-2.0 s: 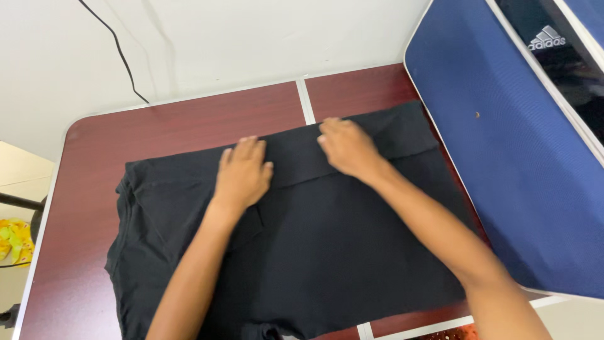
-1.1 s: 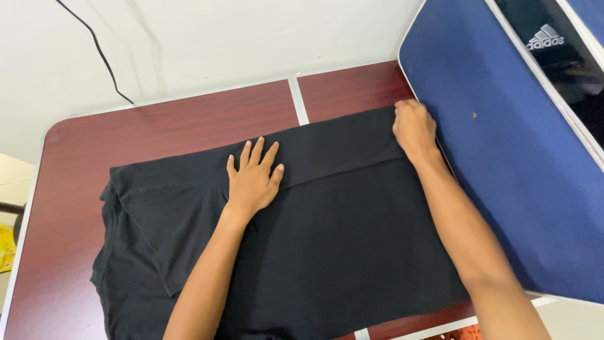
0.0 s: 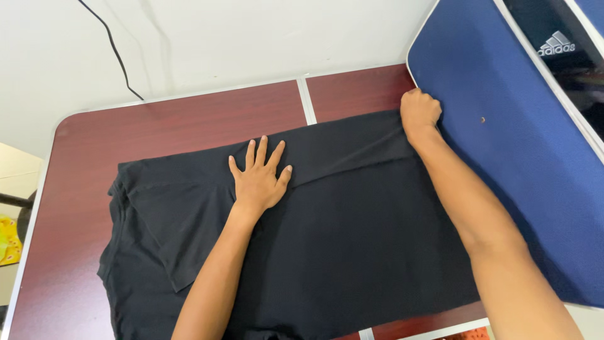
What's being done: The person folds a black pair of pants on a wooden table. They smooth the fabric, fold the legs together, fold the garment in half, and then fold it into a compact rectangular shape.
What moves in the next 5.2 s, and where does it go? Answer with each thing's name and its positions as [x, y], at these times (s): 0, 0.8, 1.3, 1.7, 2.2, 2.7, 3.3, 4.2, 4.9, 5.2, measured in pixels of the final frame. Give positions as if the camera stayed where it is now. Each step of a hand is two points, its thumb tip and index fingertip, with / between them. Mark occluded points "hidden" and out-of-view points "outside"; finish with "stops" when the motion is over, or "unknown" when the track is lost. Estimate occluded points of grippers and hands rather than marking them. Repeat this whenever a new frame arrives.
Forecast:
left hand: [288, 168]/[281, 142] [287, 169]/[279, 143] [289, 169]/[280, 143] [300, 180]/[281, 144] [308, 179]/[313, 172] [296, 165]/[287, 141] [305, 178]/[292, 147] [304, 182]/[294, 152] [212, 158]/[190, 143] [190, 165]/[172, 146]
right hand: [416, 99]/[417, 102] [335, 146]/[342, 124] [388, 134]/[400, 114] [378, 153]/[386, 123] [350, 161]/[352, 135] [342, 154]/[347, 129] [347, 152]/[354, 124] [275, 166]/[277, 136] [341, 149]/[347, 121] [370, 137]/[381, 113]

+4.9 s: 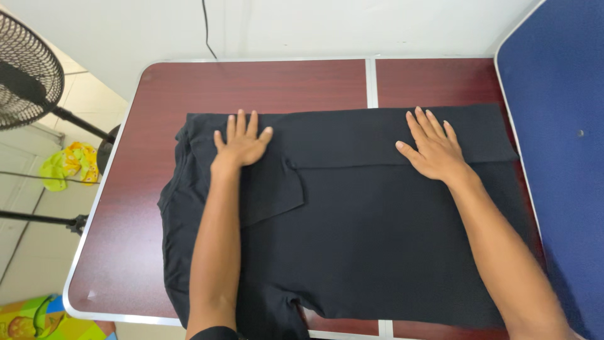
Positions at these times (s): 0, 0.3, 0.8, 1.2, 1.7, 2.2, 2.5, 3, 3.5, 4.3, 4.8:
black T-shirt: [344, 215] [344, 215] [344, 215] [344, 215] [332, 202] [327, 200] [326, 200] [328, 206] [326, 203] [325, 201] [324, 198]
left hand: [268, 129]/[250, 112] [247, 132]/[233, 112] [290, 163]/[279, 134] [239, 160]/[227, 143] [211, 166]/[190, 174] [199, 161]/[194, 164] [192, 155]/[192, 164] [196, 183]/[210, 170] [214, 181]/[208, 175] [195, 151]/[198, 150] [201, 153]/[203, 136]
right hand: [400, 143]/[412, 114] [434, 136]/[452, 111] [377, 161]/[383, 130] [371, 155]/[380, 125] [299, 182]/[286, 180] [301, 186]/[289, 182] [300, 186]/[288, 183] [296, 187]/[288, 183] [271, 124]/[278, 130] [287, 128]/[289, 121] [288, 133]/[281, 121]

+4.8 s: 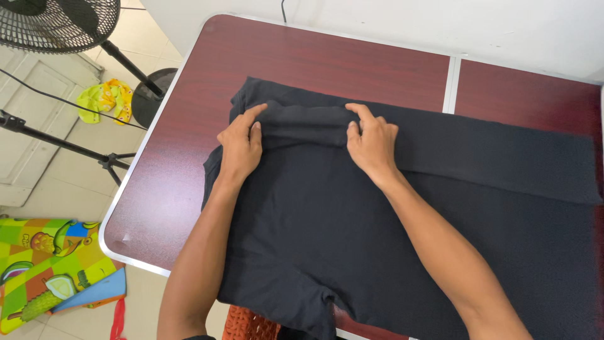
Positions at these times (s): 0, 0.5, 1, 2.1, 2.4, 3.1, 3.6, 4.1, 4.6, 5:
left hand: [258, 127]/[265, 109] [263, 136]/[271, 118] [260, 130]/[265, 101] [263, 154]/[274, 137] [258, 144]/[266, 144] [249, 149]/[265, 148] [262, 147]/[259, 144] [259, 144]/[255, 136] [255, 133]/[250, 136] [257, 135]/[248, 139]
right hand: [353, 124]/[348, 110] [348, 125]/[346, 109] [345, 128]/[340, 103] [325, 149]/[323, 139] [333, 152]/[329, 150] [327, 156]/[324, 142] [324, 157]/[322, 157] [323, 154]/[318, 150] stops

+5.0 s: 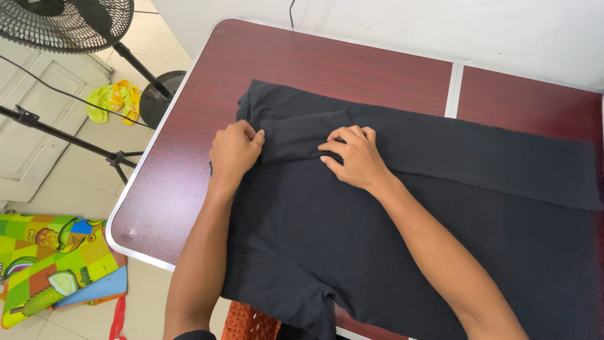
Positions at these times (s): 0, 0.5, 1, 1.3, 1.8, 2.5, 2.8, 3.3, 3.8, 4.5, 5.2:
black T-shirt: [398, 215] [398, 215] [396, 214] [396, 213] [398, 214] [401, 216] [400, 214] [397, 215] [390, 211] [380, 217] [408, 230]
left hand: [262, 135]/[253, 139] [268, 123]/[263, 126] [269, 125]/[261, 106] [268, 130]/[257, 112] [266, 119]/[266, 105] [278, 141]/[279, 118] [279, 143]/[279, 110] [270, 137]/[267, 121] [279, 137]/[272, 106] [323, 276]/[303, 226] [328, 334]/[324, 265]
right hand: [324, 159]/[322, 151] [323, 156]/[323, 149] [339, 133]/[350, 110] [345, 131]/[356, 109] [350, 124]/[355, 109] [358, 123]/[365, 103] [350, 134]/[362, 104] [355, 166]/[349, 158] [474, 143]/[522, 125] [421, 254]/[458, 217] [478, 273]/[518, 242]

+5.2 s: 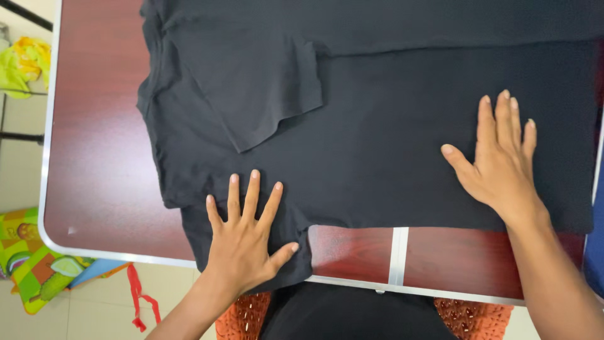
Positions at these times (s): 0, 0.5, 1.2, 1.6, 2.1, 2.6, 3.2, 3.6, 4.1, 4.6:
black T-shirt: [363, 118] [356, 114] [352, 77] [363, 90] [347, 84] [348, 73] [353, 78] [358, 75] stops
left hand: [299, 246]/[278, 181] [228, 127]/[180, 86] [254, 150]/[216, 105] [293, 220]/[280, 170] [312, 205]/[302, 177] [221, 123]/[221, 109] [210, 89]/[221, 78] [175, 2]/[175, 13] outside [188, 15]/outside
right hand: [447, 146]/[488, 99] [448, 117]/[490, 72] [442, 127]/[488, 78] [499, 160]/[539, 118] [535, 204]/[535, 171] [494, 133]/[504, 99] [308, 23]/[280, 21] outside outside outside

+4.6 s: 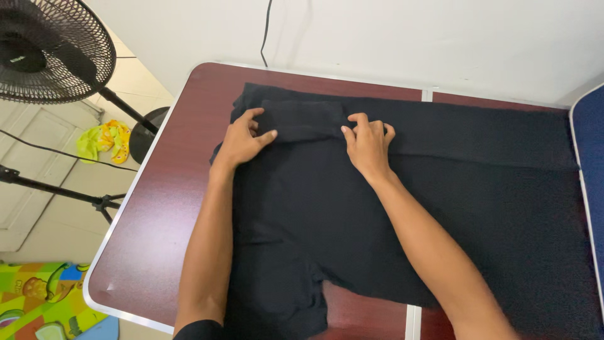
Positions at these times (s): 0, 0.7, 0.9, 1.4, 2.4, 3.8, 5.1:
black T-shirt: [387, 198] [385, 198] [387, 199] [384, 197] [383, 196] [367, 216] [377, 182]
left hand: [271, 135]/[260, 108] [251, 139]/[260, 137] [260, 140]/[256, 140] [260, 123]/[254, 120] [301, 141]/[293, 115] [290, 303]/[299, 288] [330, 171]/[326, 168]
right hand: [344, 129]/[350, 119] [339, 146]/[339, 137] [338, 145]/[340, 138] [346, 136]/[346, 125] [372, 182]/[386, 150] outside [559, 209]/[570, 220]

